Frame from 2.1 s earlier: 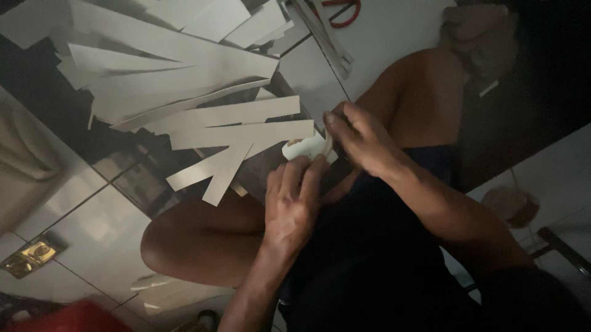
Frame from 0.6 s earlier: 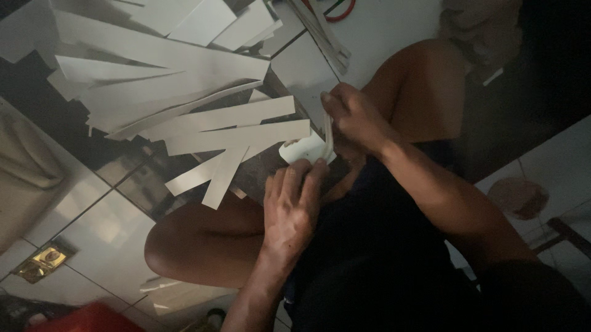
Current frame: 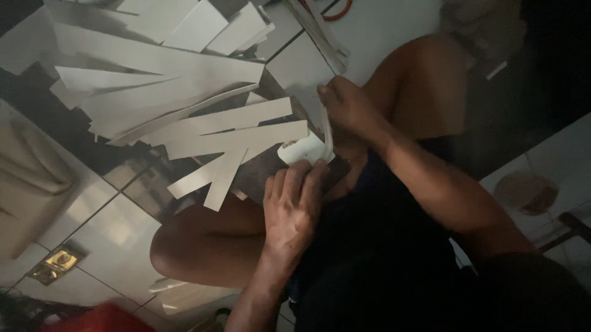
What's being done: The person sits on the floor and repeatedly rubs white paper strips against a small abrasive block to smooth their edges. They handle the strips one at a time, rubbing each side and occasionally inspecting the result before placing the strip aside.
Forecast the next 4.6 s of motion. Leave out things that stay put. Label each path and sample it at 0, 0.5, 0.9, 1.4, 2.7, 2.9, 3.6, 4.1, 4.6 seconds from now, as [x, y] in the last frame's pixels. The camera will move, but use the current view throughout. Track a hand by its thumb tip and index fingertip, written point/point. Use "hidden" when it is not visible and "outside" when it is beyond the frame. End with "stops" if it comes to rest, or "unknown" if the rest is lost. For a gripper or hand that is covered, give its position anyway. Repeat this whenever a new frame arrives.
white paper strip: [328, 135] [327, 133] [326, 133] [325, 135] [350, 256] [363, 261] [355, 246] [334, 130] [369, 45]
left hand: [316, 182]/[320, 161] [320, 179]/[325, 160] [323, 181]/[328, 163] [331, 178]/[334, 166] [261, 301]/[267, 269] [298, 321]/[297, 288] outside/[287, 314] [212, 257]/[182, 228] [280, 207]/[282, 176]
right hand: [319, 86]/[327, 97] [316, 85]/[322, 94] [315, 86]/[322, 96] [315, 75]/[324, 83] [431, 221]/[423, 217] [446, 211]/[438, 207] [432, 179]/[409, 169] [396, 170]/[386, 141] [391, 103]/[387, 93]

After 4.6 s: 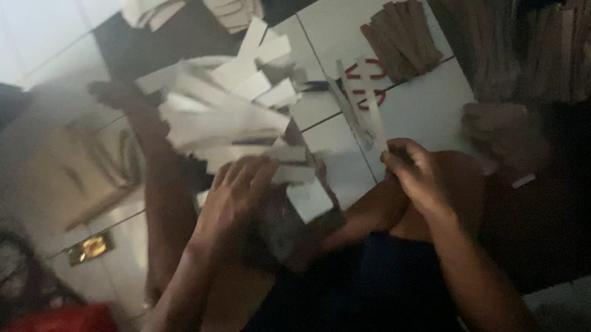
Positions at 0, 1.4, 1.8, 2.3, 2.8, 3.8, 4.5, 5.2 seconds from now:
white paper strip: [374, 109] [275, 198] [271, 199] [292, 200] [303, 199] [330, 186] [335, 172] [340, 168]
left hand: [265, 189]/[274, 159] [303, 200]/[304, 172] [297, 198]/[306, 178] [304, 196]/[312, 172] [312, 198]/[308, 182] [309, 209]/[312, 190] [310, 206]/[314, 187] [315, 199]/[316, 185]
right hand: [384, 155]/[384, 150] [332, 181]/[319, 168] [333, 176]/[323, 173] [334, 162]/[333, 161] [331, 164]/[333, 170] [340, 149]/[342, 156] [343, 136]/[348, 147] [351, 133]/[358, 144]

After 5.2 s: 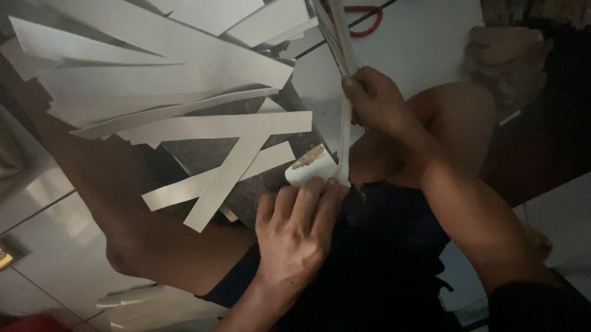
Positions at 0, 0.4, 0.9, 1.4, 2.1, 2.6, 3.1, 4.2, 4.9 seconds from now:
white paper strip: [345, 138] [348, 131] [445, 76] [271, 225] [272, 217] [272, 218] [300, 215] [335, 185] [341, 176]
left hand: [334, 198]/[333, 181] [333, 202]/[342, 175] [341, 190]/[342, 170] [310, 230]/[311, 192] [316, 205]/[319, 186] [313, 216]/[324, 192] [325, 200]/[332, 180] [322, 207]/[330, 186] [327, 206]/[332, 186]
right hand: [345, 80]/[351, 90] [354, 73]/[359, 80] [515, 76]/[519, 66] [360, 201]/[356, 184] [350, 178]/[337, 174] [347, 179]/[346, 181] [354, 154]/[349, 153] [348, 142]/[345, 150] [345, 132]/[345, 142]

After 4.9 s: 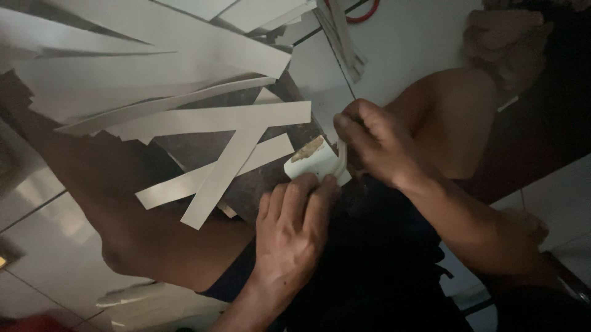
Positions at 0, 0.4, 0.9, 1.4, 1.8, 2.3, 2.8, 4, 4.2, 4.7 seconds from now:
white paper strip: [339, 169] [343, 161] [343, 152] [343, 149] [342, 147] [338, 144] [412, 99] hidden hidden hidden
white paper strip: [216, 118] [216, 118] [216, 118] [216, 118] [216, 118] [216, 118] [216, 118] [254, 141] [284, 184] [286, 192]
white paper strip: [171, 100] [171, 100] [171, 100] [171, 100] [171, 100] [171, 100] [171, 100] [171, 100] [223, 148] [200, 140]
left hand: [325, 201]/[329, 180] [321, 204]/[330, 179] [323, 204]/[330, 182] [323, 203]/[332, 181] [328, 202]/[332, 180] [336, 197]/[338, 179] [341, 198]/[351, 176] [267, 187]/[255, 168] [248, 191]/[237, 173] [190, 190]/[144, 171]
right hand: [342, 122]/[342, 133] [337, 118]/[340, 126] [334, 105]/[337, 118] [331, 98]/[337, 110] [328, 95]/[334, 107] [328, 95]/[333, 104] [485, 25]/[481, 28] [325, 142]/[322, 133] [363, 182]/[360, 173] [370, 182]/[364, 175]

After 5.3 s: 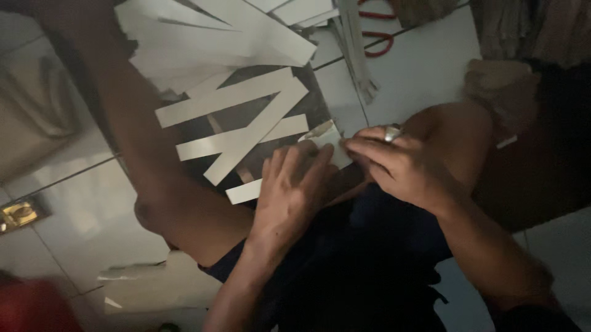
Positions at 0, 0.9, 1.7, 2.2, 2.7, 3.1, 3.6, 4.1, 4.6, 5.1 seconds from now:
white paper strip: [286, 178] [293, 183] [312, 181] [342, 164] [348, 149] [350, 145] [348, 145] [406, 119] [305, 183] [280, 185]
left hand: [329, 173]/[329, 146] [325, 179]/[333, 154] [332, 181]/[329, 159] [336, 180]/[332, 160] [337, 182]/[332, 164] [338, 183]/[335, 162] [338, 180]/[341, 161] [343, 177]/[346, 156] [324, 187]/[328, 150] [321, 182]/[324, 157]
right hand: [363, 158]/[349, 141] [358, 142]/[354, 135] [348, 135]/[345, 147] [351, 126]/[349, 134] [353, 111]/[353, 126] [355, 108]/[353, 120] [352, 114]/[353, 126] [465, 88]/[460, 93] [343, 247]/[345, 224] [351, 167]/[339, 152]

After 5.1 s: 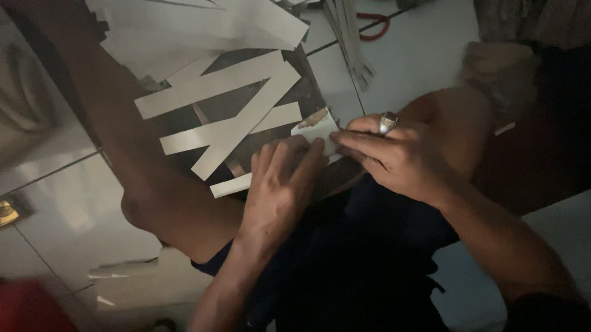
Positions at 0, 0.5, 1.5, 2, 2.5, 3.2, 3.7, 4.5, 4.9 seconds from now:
white paper strip: [275, 172] [272, 175] [295, 174] [309, 167] [332, 154] [341, 148] stops
left hand: [318, 168]/[320, 141] [312, 175]/[323, 149] [319, 170]/[327, 142] [318, 171]/[328, 145] [322, 173]/[329, 150] [323, 171]/[331, 150] stops
right hand: [349, 151]/[336, 135] [351, 148]/[340, 142] [341, 133]/[340, 140] [343, 128]/[341, 139] [345, 120]/[342, 133] [341, 113]/[342, 129] [338, 108]/[340, 125] stops

